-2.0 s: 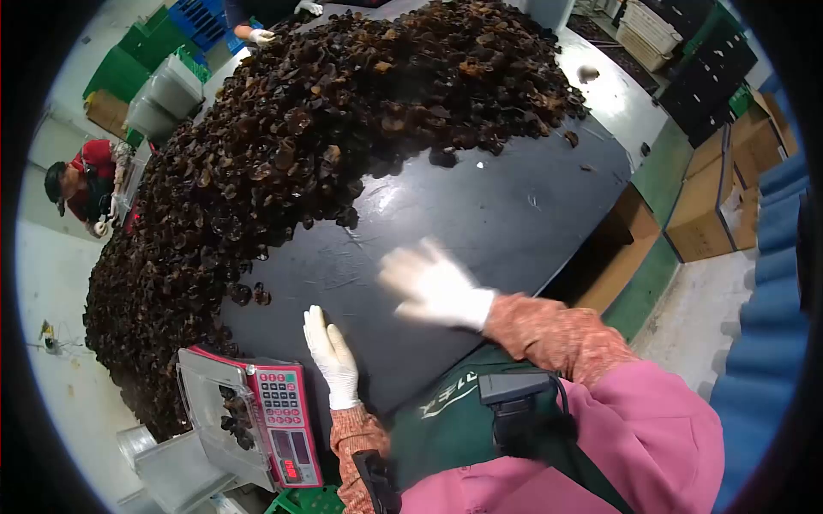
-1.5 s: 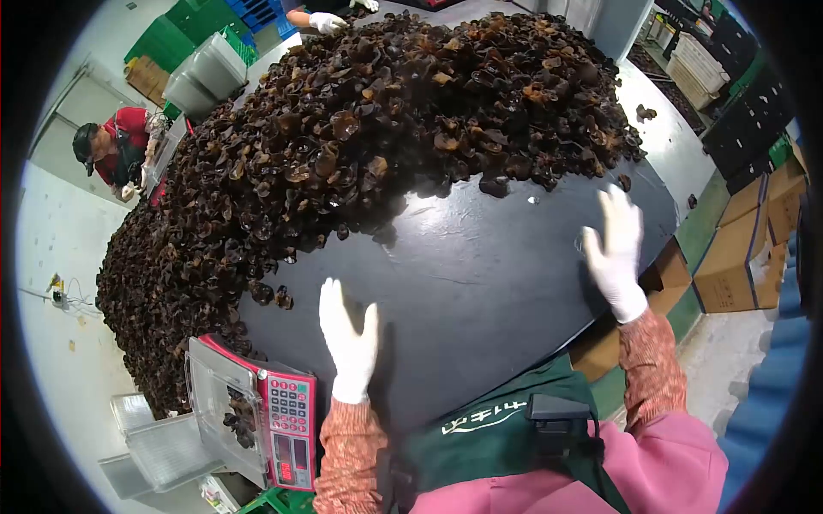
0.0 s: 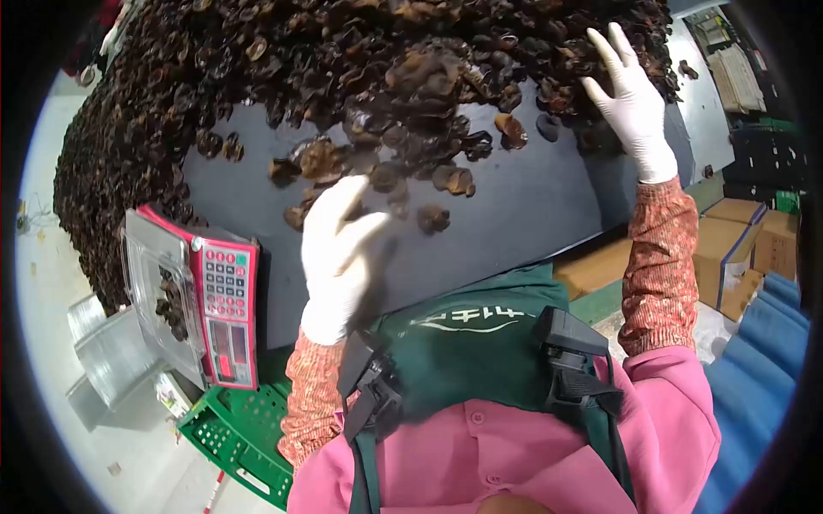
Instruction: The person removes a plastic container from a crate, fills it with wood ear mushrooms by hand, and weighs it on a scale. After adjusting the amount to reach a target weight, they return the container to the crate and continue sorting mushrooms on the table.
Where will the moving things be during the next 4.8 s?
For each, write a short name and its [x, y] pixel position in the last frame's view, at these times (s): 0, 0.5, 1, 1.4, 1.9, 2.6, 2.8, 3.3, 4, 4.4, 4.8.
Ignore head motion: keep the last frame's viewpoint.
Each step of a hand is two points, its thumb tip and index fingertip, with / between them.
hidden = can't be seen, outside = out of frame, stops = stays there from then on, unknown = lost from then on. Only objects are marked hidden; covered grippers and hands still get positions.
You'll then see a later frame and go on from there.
small brown wood ear mushroom: hidden [291, 219] [309, 273] [297, 281] hidden hidden hidden hidden hidden hidden hidden
two-lobed brown wood ear mushroom: [453, 180] [453, 180] [453, 180] [453, 180] [453, 180] [452, 180] [452, 190] [374, 269] hidden hidden hidden
folded brown wood ear mushroom: [399, 199] [399, 199] [399, 199] [399, 199] [399, 199] [393, 181] [375, 204] [315, 254] [284, 270] [333, 275] hidden
left hand: [351, 234]/[379, 211] [299, 234]/[265, 211] [302, 280]/[303, 265] [287, 301]/[284, 266] [348, 204]/[344, 199] [384, 191]/[381, 168] [360, 206]/[362, 196] [302, 246]/[305, 240] [264, 265]/[292, 250] [305, 269]/[313, 255] [313, 172]/[306, 174]
right hand: [589, 79]/[591, 33] [558, 117]/[576, 82] [334, 233]/[321, 221] [387, 227]/[376, 218] [458, 227]/[449, 198] [453, 196]/[458, 166] [460, 193]/[466, 178] [392, 270]/[374, 239] [317, 258]/[315, 242] [366, 243]/[363, 229] [368, 189]/[367, 174]

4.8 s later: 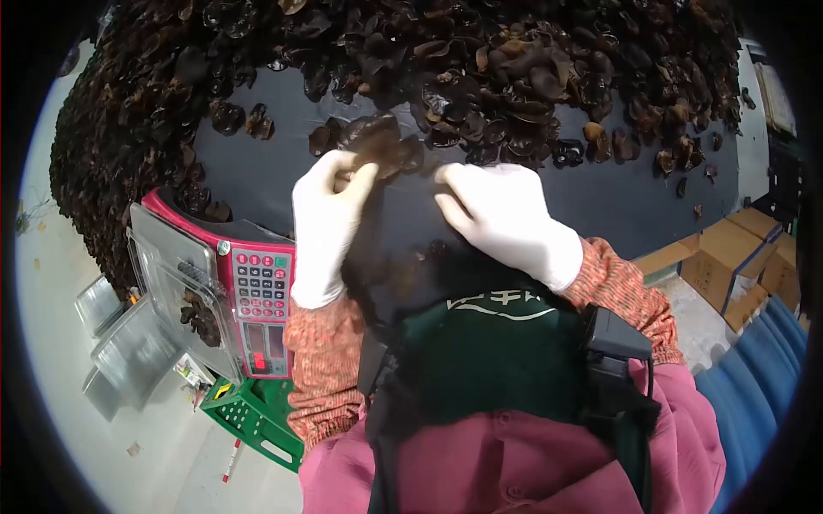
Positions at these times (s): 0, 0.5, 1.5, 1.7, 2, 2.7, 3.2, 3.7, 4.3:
large amber wood ear mushroom: [377, 146] [416, 197] [628, 195] stops
left hand: [372, 165]/[361, 164] [392, 218]/[396, 209] [437, 165]/[419, 119] [402, 165]/[399, 156] [421, 191]/[407, 171] [427, 150]/[419, 142] [369, 197]/[381, 179] [429, 247]/[437, 231] [460, 278]/[455, 273]
right hand: [444, 193]/[444, 176] [420, 228]/[412, 176] [546, 229]/[539, 203] [549, 232]/[542, 207] [520, 225]/[517, 215] [562, 195]/[555, 181] [485, 234]/[481, 223] [463, 209]/[437, 183] [593, 242]/[578, 216]

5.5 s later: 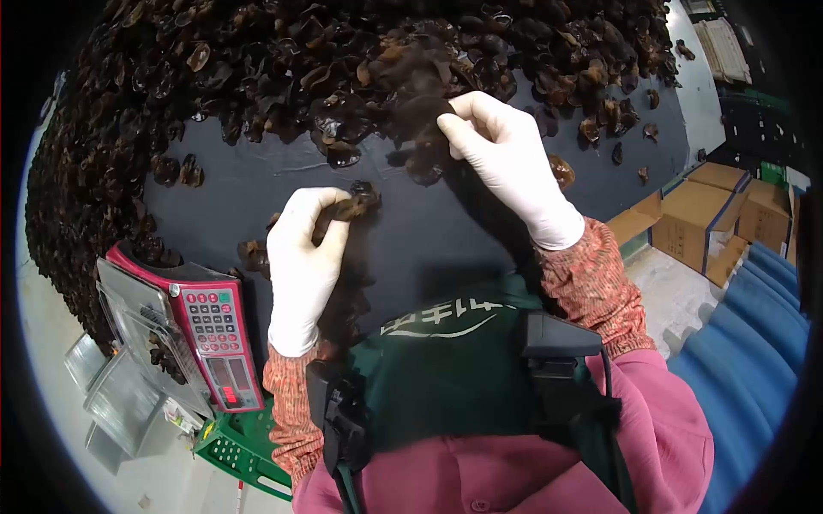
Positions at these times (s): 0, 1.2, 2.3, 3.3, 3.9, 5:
orange-tipped wood ear mushroom: [501, 127] [501, 127] [501, 127] [501, 127] [369, 236] hidden
left hand: [341, 213]/[341, 197] [289, 259]/[294, 233] [358, 349]/[346, 345] [314, 304]/[309, 307] [306, 246]/[306, 231] [317, 235]/[315, 208]
right hand: [441, 122]/[443, 131] [440, 196]/[436, 165] [425, 266]/[403, 253] [392, 187]/[396, 179] [410, 236]/[403, 217] [616, 206]/[624, 192]

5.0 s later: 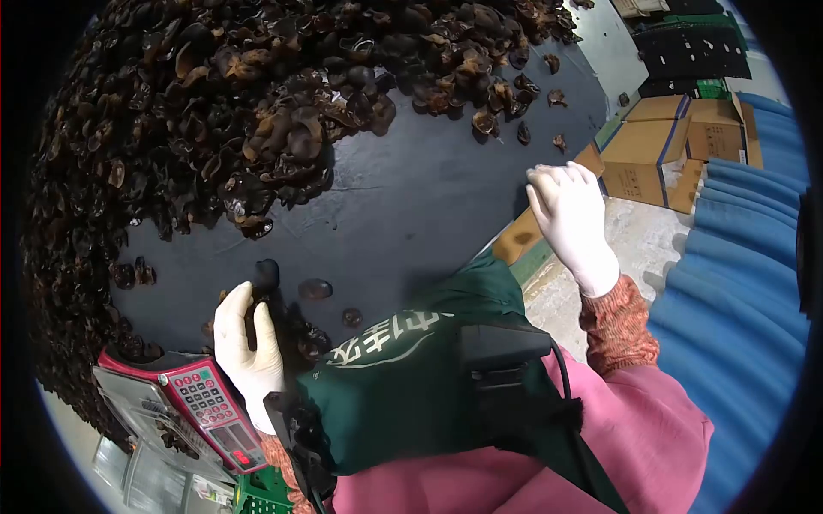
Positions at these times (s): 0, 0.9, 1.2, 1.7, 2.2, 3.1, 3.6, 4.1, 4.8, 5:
left hand: [256, 304]/[245, 283] [244, 311]/[230, 289] [241, 288]/[217, 261] [236, 243]/[233, 242] [236, 261]/[222, 243] [227, 256]/[206, 239] [203, 302]/[199, 285] [254, 235]/[239, 202] [230, 344]/[218, 320] [228, 303]/[214, 282]
right hand: [529, 189]/[533, 172] [296, 246]/[268, 221] [343, 206]/[325, 196] [328, 206]/[309, 177] [297, 244]/[295, 236] [331, 272]/[314, 238] [300, 271]/[286, 256] [299, 168]/[299, 186] [464, 182]/[466, 165] [405, 190]/[397, 150]

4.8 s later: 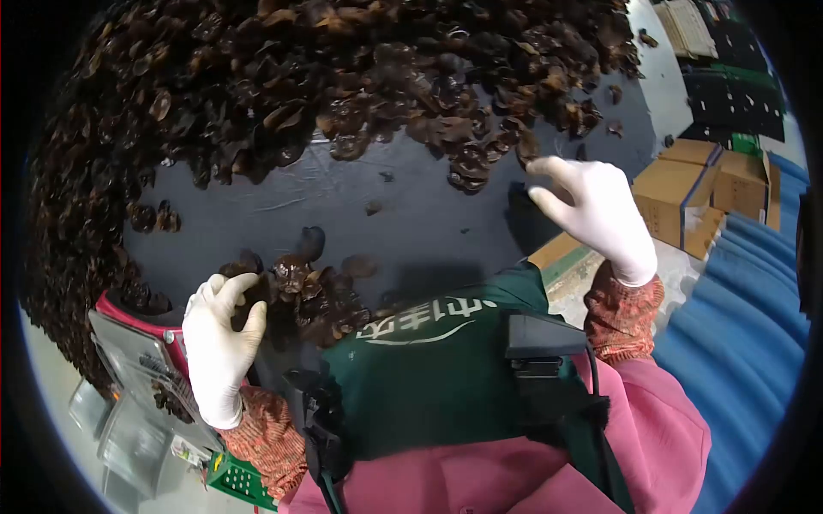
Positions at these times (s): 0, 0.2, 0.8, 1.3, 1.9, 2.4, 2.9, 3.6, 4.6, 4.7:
left hand: [257, 310]/[249, 283] [268, 267]/[256, 242] [276, 246]/[271, 219] [321, 247]/[312, 218] [326, 252]/[320, 219] [320, 246]/[318, 215] [336, 246]/[328, 214] [323, 243]/[328, 220] [346, 245]/[347, 206] [349, 246]/[355, 211]
right hand: [537, 191]/[541, 175] [477, 185]/[479, 146] [354, 256]/[332, 221] [538, 203]/[540, 184] [540, 147]/[546, 131] [555, 168]/[561, 151] [450, 196]/[449, 153] [414, 208]/[411, 187] [439, 178]/[434, 146] [462, 91]/[467, 66]

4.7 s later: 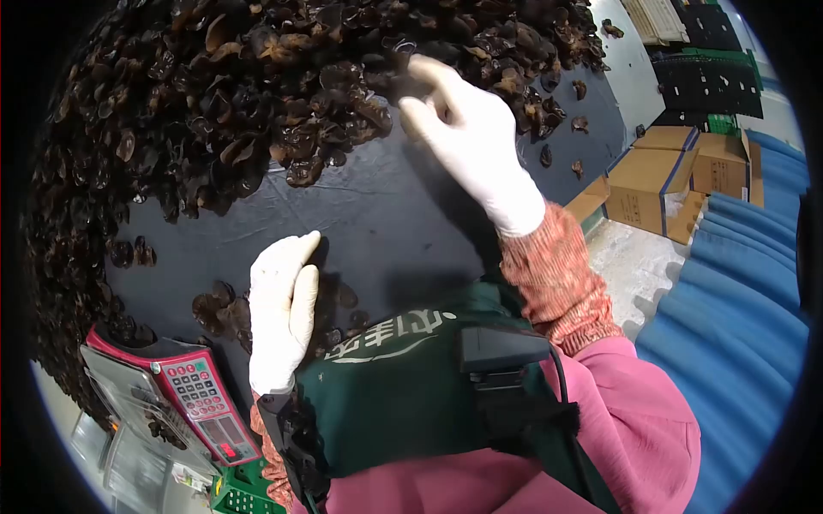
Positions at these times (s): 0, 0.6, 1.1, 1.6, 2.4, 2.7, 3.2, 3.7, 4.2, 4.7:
left hand: [310, 273]/[313, 238] [296, 269]/[303, 238] [300, 270]/[303, 238] [286, 265]/[299, 240] [317, 276]/[312, 254] [320, 277]/[314, 252] [318, 276]/[313, 251] [301, 266]/[304, 239] [315, 275]/[312, 257] [317, 281]/[312, 258]
right hand: [406, 107]/[411, 80] [435, 135]/[439, 128] [415, 128]/[431, 116] [359, 263]/[344, 236] [457, 182]/[423, 177] [456, 148]/[446, 136] [458, 151]/[462, 148] [382, 241]/[379, 231] [519, 200]/[505, 186] [413, 159]/[405, 142]

